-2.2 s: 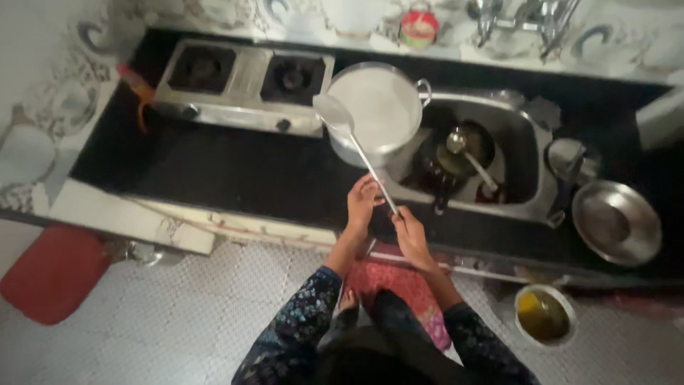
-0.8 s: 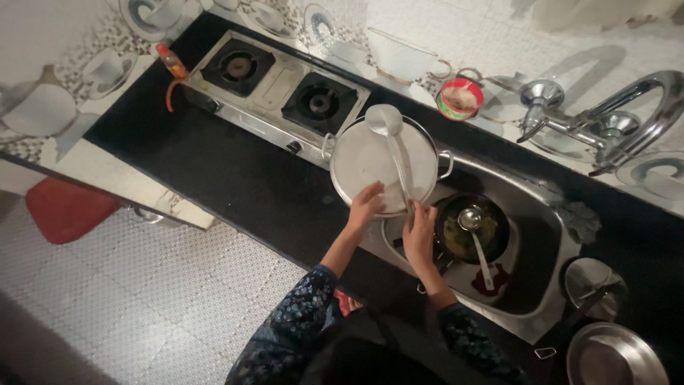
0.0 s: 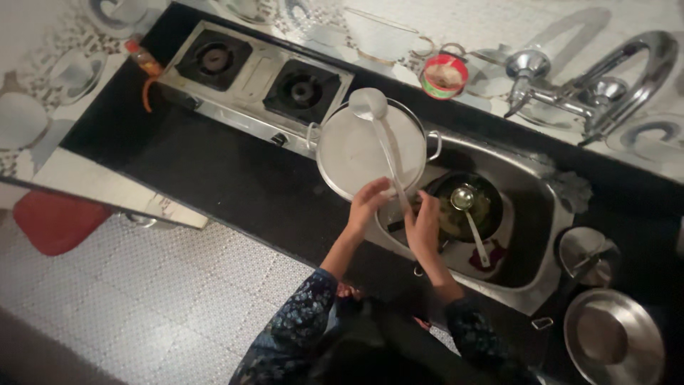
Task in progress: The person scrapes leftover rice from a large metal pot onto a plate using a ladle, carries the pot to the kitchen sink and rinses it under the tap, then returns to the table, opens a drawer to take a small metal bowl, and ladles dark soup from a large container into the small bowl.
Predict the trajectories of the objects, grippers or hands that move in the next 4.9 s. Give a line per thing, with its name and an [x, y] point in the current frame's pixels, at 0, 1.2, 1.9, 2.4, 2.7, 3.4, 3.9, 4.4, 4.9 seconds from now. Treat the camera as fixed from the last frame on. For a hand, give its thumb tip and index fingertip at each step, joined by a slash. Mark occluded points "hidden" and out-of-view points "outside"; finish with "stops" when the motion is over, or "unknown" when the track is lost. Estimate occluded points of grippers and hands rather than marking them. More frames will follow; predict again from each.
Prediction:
small steel ladle: [471, 224] [471, 223] [479, 221] [519, 202] [527, 190] [542, 192] [567, 191] [566, 194] [545, 199]
left hand: [384, 196]/[386, 180] [451, 234]/[456, 228] [469, 199]/[475, 195] [495, 122]/[479, 119] [508, 106]/[495, 109] [507, 105]/[489, 104] [504, 108]/[492, 94] [504, 107]/[491, 92] [500, 105]/[500, 101]
right hand: [407, 206]/[417, 190] [481, 249]/[487, 249] [479, 237]/[480, 247] [520, 240]/[508, 257] [528, 233]/[514, 252] [547, 238]/[527, 254] [566, 232]/[580, 251] [571, 229]/[590, 249] [551, 238]/[558, 255]

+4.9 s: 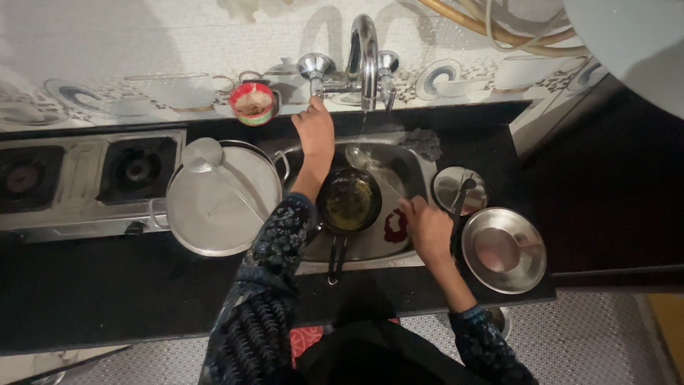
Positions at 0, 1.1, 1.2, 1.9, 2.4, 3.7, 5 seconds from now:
small steel ladle: [382, 174] [348, 198] [322, 216] outside outside outside outside
left hand: [316, 108]/[314, 105] [362, 243]/[354, 230] [343, 257]/[338, 243] outside outside outside outside
right hand: [403, 203]/[416, 214] [372, 237]/[372, 238] [352, 249]/[354, 250] outside outside outside outside

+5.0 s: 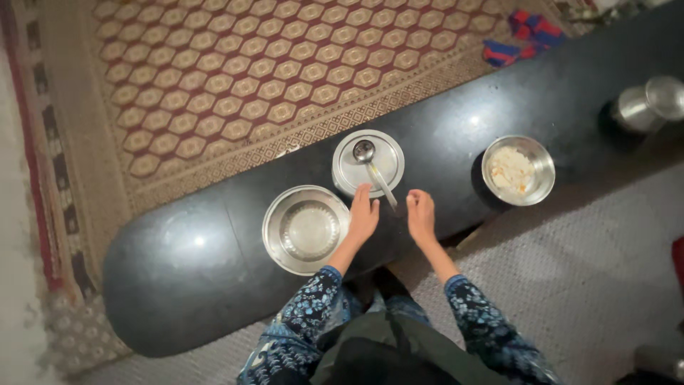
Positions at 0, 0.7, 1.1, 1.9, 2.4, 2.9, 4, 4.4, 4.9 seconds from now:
left hand: [375, 200]/[369, 184] [525, 288]/[534, 273] outside outside outside outside outside outside outside
right hand: [409, 198]/[411, 194] [553, 325]/[553, 313] outside outside outside outside outside outside outside

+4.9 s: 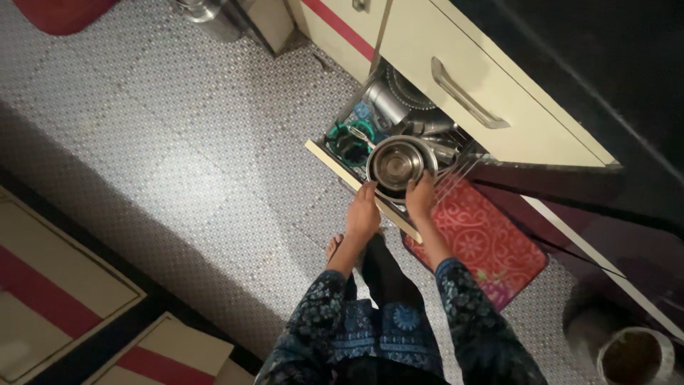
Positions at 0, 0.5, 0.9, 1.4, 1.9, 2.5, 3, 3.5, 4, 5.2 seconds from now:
cream drawer with wire basket: [363, 191] [365, 192] [364, 190] [368, 185] [390, 153] [420, 129] [426, 116] [444, 123] hidden hidden
small steel bowl: [398, 167] [395, 168] [406, 151] [419, 141] [403, 164] [400, 166] [409, 151] [427, 170] outside outside
left hand: [371, 203]/[373, 183] [360, 198]/[360, 176] [362, 199]/[357, 180] [347, 176]/[366, 173] [358, 148]/[388, 149] [349, 138]/[367, 136] [361, 134]/[375, 131] [391, 155]/[396, 145] outside outside
right hand: [410, 179]/[421, 169] [414, 166]/[420, 162] [427, 158]/[428, 162] [439, 151]/[437, 155] [421, 166]/[420, 171] [412, 163]/[428, 138] [422, 150]/[435, 132] [453, 173]/[465, 177] outside outside

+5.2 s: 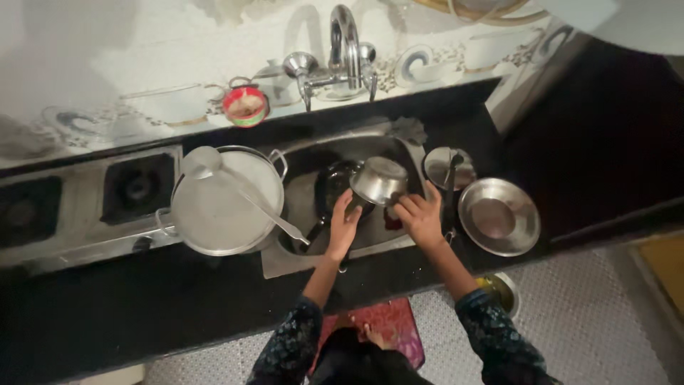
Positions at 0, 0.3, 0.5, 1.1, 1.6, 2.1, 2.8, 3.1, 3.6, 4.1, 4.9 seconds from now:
small steel bowl: [379, 182] [391, 181] [411, 193] [502, 337] outside outside outside outside outside outside outside
left hand: [359, 206]/[351, 190] [368, 203]/[362, 187] [380, 207]/[377, 195] [478, 287]/[485, 292] outside outside outside outside outside outside outside
right hand: [401, 210]/[400, 209] [405, 208]/[406, 208] [420, 219]/[423, 219] [508, 361]/[507, 369] outside outside outside outside outside outside outside

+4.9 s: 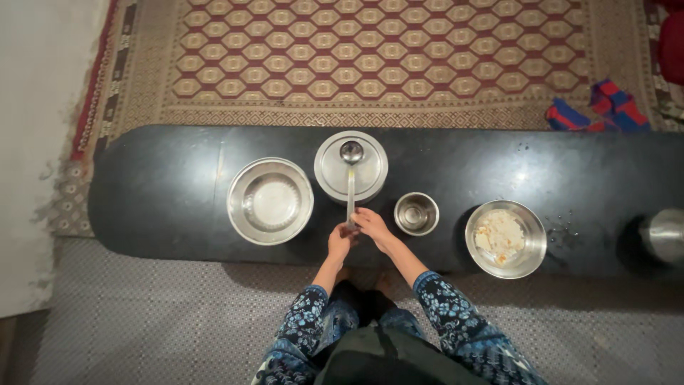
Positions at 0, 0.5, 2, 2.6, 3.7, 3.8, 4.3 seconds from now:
small steel ladle: [352, 184] [372, 177] [413, 231] [412, 238] stops
flat round steel lid: [351, 165] [351, 165] [351, 165] [351, 165] [365, 218] [368, 230] [352, 245]
left hand: [353, 232]/[353, 219] [363, 214]/[367, 204] [404, 256]/[406, 249] [334, 198]/[322, 188] [322, 210]/[340, 212] [331, 220]/[339, 215] [323, 242]/[322, 235]
right hand: [353, 215]/[351, 211] [372, 215]/[369, 205] [404, 255]/[400, 248] [391, 186]/[396, 180] [404, 215]/[403, 209] [402, 217]/[401, 214] [378, 233]/[378, 226]

